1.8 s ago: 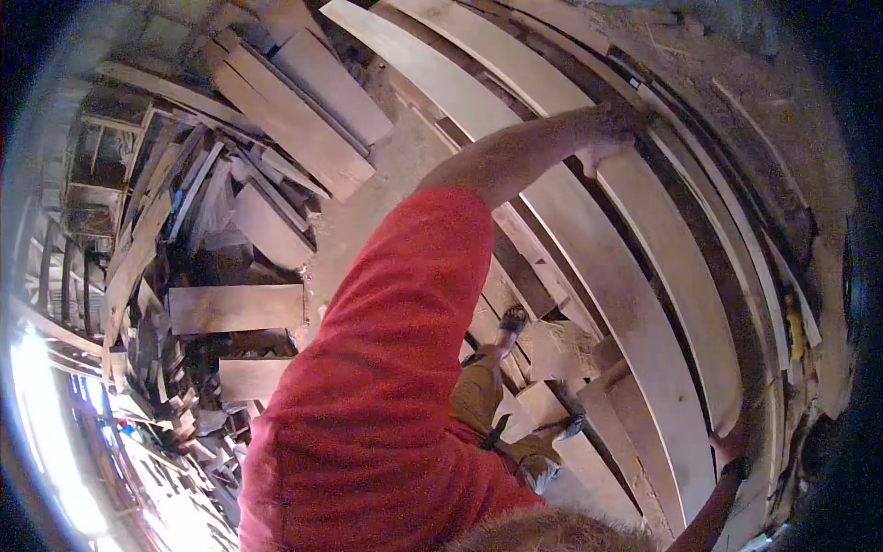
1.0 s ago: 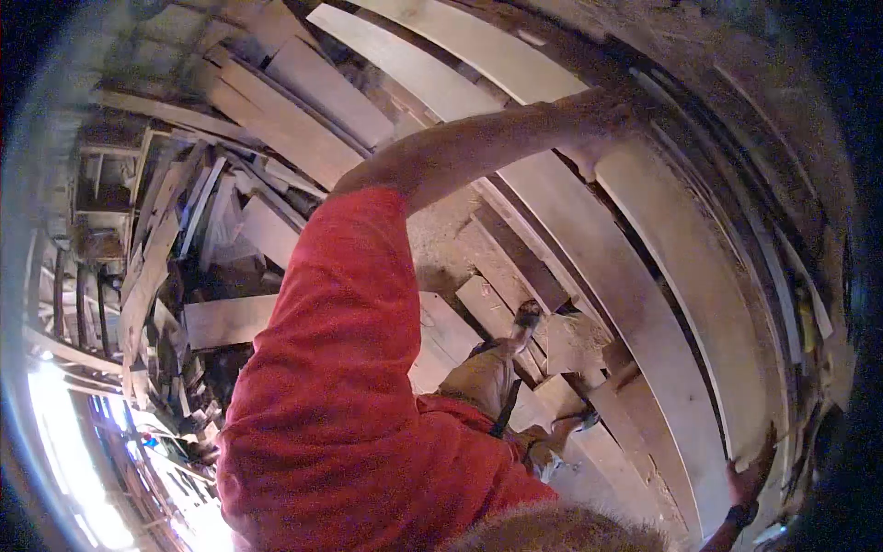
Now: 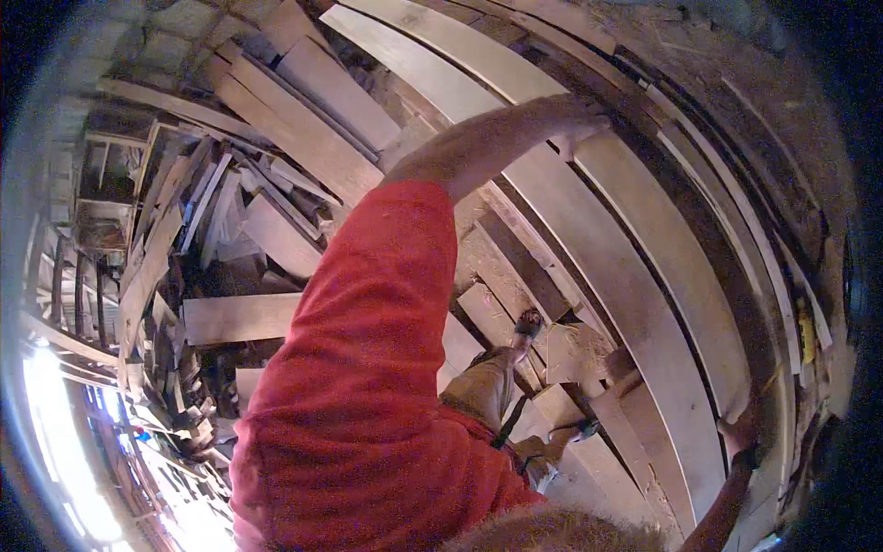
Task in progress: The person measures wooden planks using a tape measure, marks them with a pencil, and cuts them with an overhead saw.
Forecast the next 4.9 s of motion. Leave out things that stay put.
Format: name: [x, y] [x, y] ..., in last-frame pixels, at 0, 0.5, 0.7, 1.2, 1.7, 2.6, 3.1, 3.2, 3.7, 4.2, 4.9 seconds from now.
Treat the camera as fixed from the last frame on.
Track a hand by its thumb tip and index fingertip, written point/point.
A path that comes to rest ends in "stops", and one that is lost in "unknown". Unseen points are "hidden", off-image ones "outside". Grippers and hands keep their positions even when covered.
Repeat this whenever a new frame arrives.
shorter pale wooden plank: [646, 207] [644, 229] [621, 204] [631, 238] [652, 223] [500, 67] stops
yellow pencil: [770, 379] [778, 393] [781, 399] [762, 403] [740, 328] [683, 214] [651, 168] [597, 116] [423, 8] [433, 5] outside
left hand: [565, 149]/[603, 130] [570, 156]/[601, 137] [581, 140]/[606, 119] [598, 162]/[610, 123] [462, 319]/[462, 293] [413, 295]/[416, 294] [360, 238]/[362, 237] [357, 228]/[361, 233] [336, 163]/[339, 168] [322, 101]/[329, 110] [321, 8]/[330, 9]
right hand: [724, 420]/[752, 391] [715, 417]/[746, 385] [732, 414]/[761, 395] [727, 395]/[746, 394] [692, 318]/[721, 306] [638, 217]/[665, 211] [597, 158]/[633, 138] [550, 124]/[585, 97] [400, 47]/[419, 14] [408, 39]/[433, 13] [401, 30]/[419, 4]

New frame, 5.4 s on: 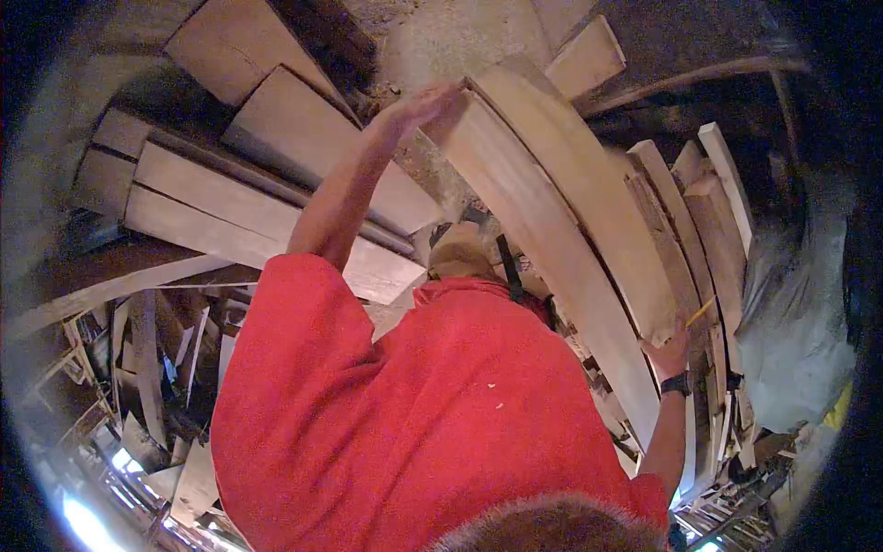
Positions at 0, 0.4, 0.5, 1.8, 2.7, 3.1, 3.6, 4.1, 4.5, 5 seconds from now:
yellow pencil: [700, 312] [697, 313] [696, 313] [509, 384] [456, 433] [421, 456] [461, 491] [526, 527] [593, 544] [668, 514]
left hand: [461, 84]/[466, 88] [467, 86]/[477, 82] [466, 87]/[475, 83] [486, 73]/[483, 54] [650, 445]/[665, 440] [652, 440]/[673, 433] [662, 470]/[679, 463] [662, 481]/[678, 477] [670, 476]/[683, 468] [681, 480]/[689, 477]
right hand: [643, 346]/[679, 309] [643, 345]/[676, 313] [644, 344]/[677, 312] [500, 367]/[501, 365] [467, 421]/[463, 418] [444, 445]/[431, 451] [466, 494]/[463, 487] [525, 533]/[525, 527] [596, 543]/[596, 540] [671, 511]/[673, 507]

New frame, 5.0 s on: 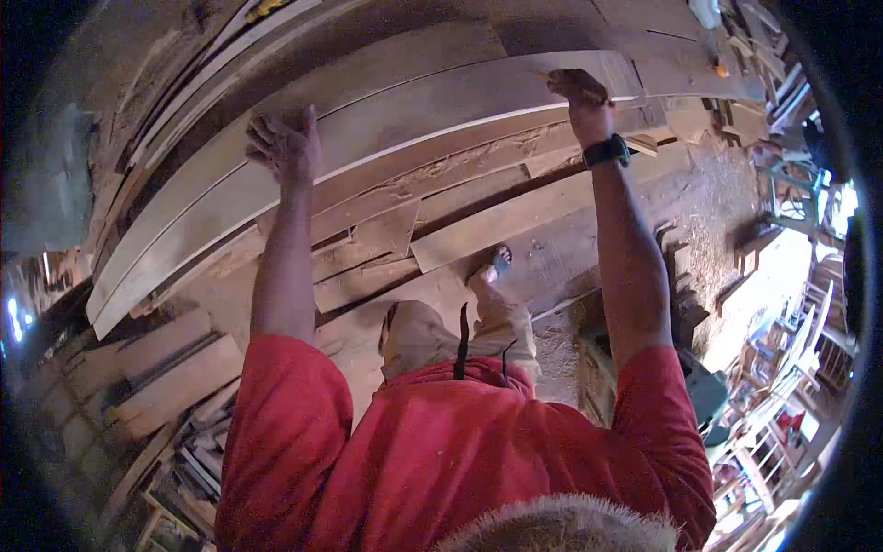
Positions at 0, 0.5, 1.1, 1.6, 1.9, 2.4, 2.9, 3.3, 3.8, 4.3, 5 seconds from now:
yellow pencil: [586, 91] [571, 73] [574, 159] [703, 114] hidden hidden hidden hidden hidden hidden [597, 160]
orange tape measure with yellow blade: [720, 69] [720, 69] [720, 69] [720, 69] [722, 79] [716, 90] [708, 104] [531, 144] [496, 194] [523, 190] [562, 205]
left hand: [313, 111]/[258, 113] [314, 112]/[263, 110] [314, 111]/[265, 106] [317, 116]/[279, 106] [378, 97]/[334, 86] [376, 94]/[334, 92] [395, 96]/[357, 90] [524, 159]/[521, 153] [373, 206]/[385, 201] [205, 272]/[215, 247] [155, 296]/[159, 287]
right hand: [559, 80]/[551, 74] [546, 67]/[539, 63] [570, 151]/[566, 152] [706, 100]/[703, 96] [713, 85]/[712, 72] [705, 64]/[705, 60] [699, 105]/[695, 99] [526, 173]/[512, 146] [509, 195]/[502, 184] [549, 178]/[550, 172] [612, 177]/[612, 170]

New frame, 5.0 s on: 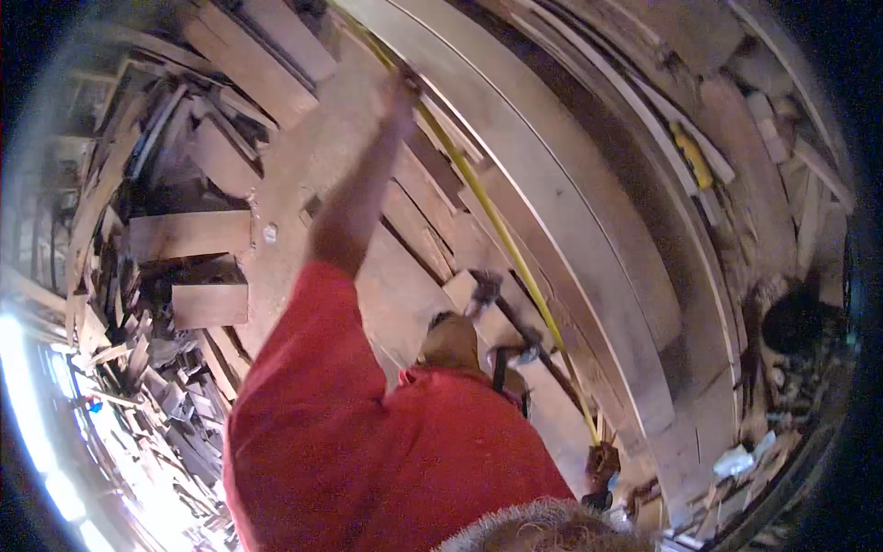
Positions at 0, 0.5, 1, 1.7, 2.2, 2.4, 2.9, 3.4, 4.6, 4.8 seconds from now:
yellow pencil: [602, 432] [584, 360] [548, 258] [570, 300] [587, 334] [574, 292] hidden hidden [653, 402] [652, 403]
orange tape measure with yellow blade: [600, 453] [577, 374] [545, 262] [586, 348] [581, 325] [571, 283] [559, 271] [617, 337] [652, 402] [651, 402]
left hand: [401, 68]/[411, 70] [415, 54]/[428, 48] [452, 120]/[462, 120] [431, 73]/[436, 74] [430, 69]/[436, 69] [431, 75]/[438, 74] [452, 97]/[454, 90] [480, 127]/[487, 121] [527, 150]/[531, 149] [526, 149]/[530, 149]
right hand: [593, 445]/[598, 444] [576, 368]/[583, 371] [542, 256]/[544, 259] [581, 348]/[589, 348] [579, 323]/[582, 324] [568, 280]/[573, 281] [550, 266]/[554, 262] [607, 337]/[613, 331] [646, 395]/[653, 392] [645, 394]/[652, 391]

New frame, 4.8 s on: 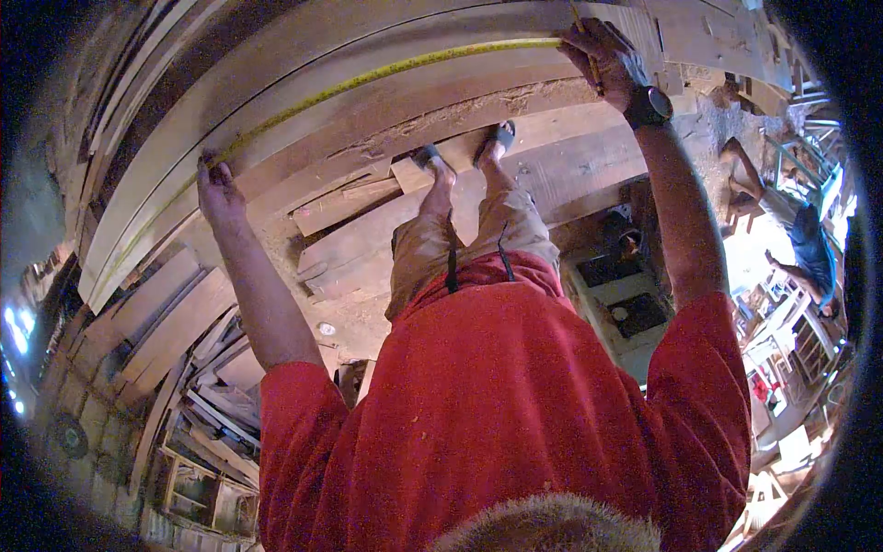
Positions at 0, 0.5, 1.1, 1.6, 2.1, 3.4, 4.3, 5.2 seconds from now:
longer pale wooden plank: [315, 91] [315, 91] [315, 91] [315, 91] [315, 91] [315, 91] [315, 91] [285, 108]
yellow pencil: [585, 41] [586, 43] [584, 45] [583, 40] [590, 55] [560, 186] hidden hidden
orange tape measure with yellow blade: [578, 46] [579, 45] [577, 40] [571, 39] [576, 40] [549, 200] [659, 200] [647, 221]
left hand: [202, 163]/[206, 153] [201, 165]/[206, 156] [237, 155]/[243, 142] [246, 155]/[249, 141] [223, 163]/[229, 151] [154, 255]/[156, 255] [597, 93]/[586, 43] [591, 62]/outside
right hand: [564, 47]/[563, 34] [567, 47]/[564, 33] [568, 46]/[564, 30] [564, 46]/[563, 34] [570, 47]/[566, 36] [536, 198]/[544, 187] [652, 197]/[651, 195] [637, 225]/[632, 219]

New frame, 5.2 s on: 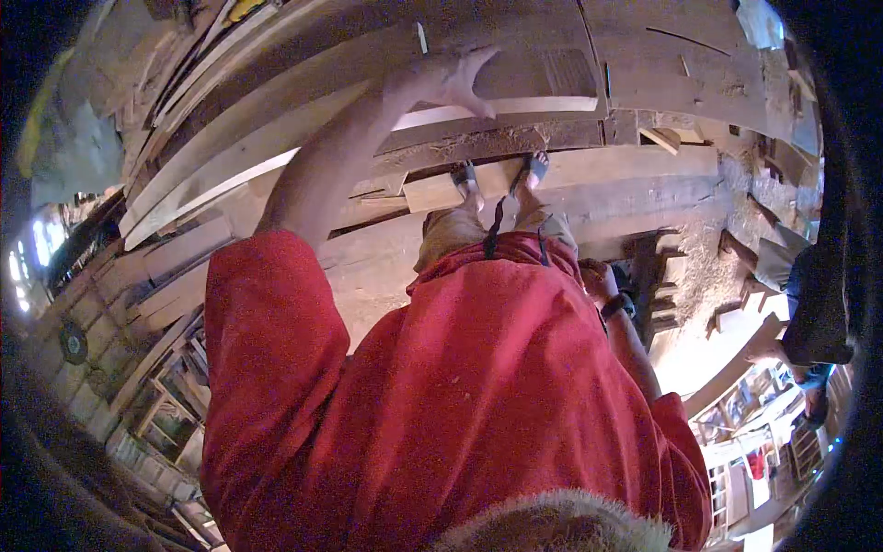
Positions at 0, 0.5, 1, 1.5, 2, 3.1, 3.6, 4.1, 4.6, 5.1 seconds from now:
longer pale wooden plank: [304, 128] [322, 96] [311, 99] [320, 126] [315, 139] [293, 193] [301, 194] [316, 171] [311, 90] [354, 35]
left hand: [488, 116]/[494, 47] [460, 63]/[472, 59] [464, 73]/[483, 61] [491, 118]/[496, 51] [492, 127]/[495, 62] [248, 214]/[252, 199] [264, 220]/[275, 195] [288, 205]/[312, 168] [280, 124]/[299, 119] [331, 82]/[329, 81]
right hand: [575, 274]/[572, 268] [571, 286]/[567, 279] [565, 265]/[561, 256] [576, 269]/[578, 260] [637, 217]/[636, 201] [609, 138]/[612, 115] [681, 177]/[691, 158] [725, 170]/[733, 153] [737, 136]/[741, 117] [712, 44]/[714, 32]

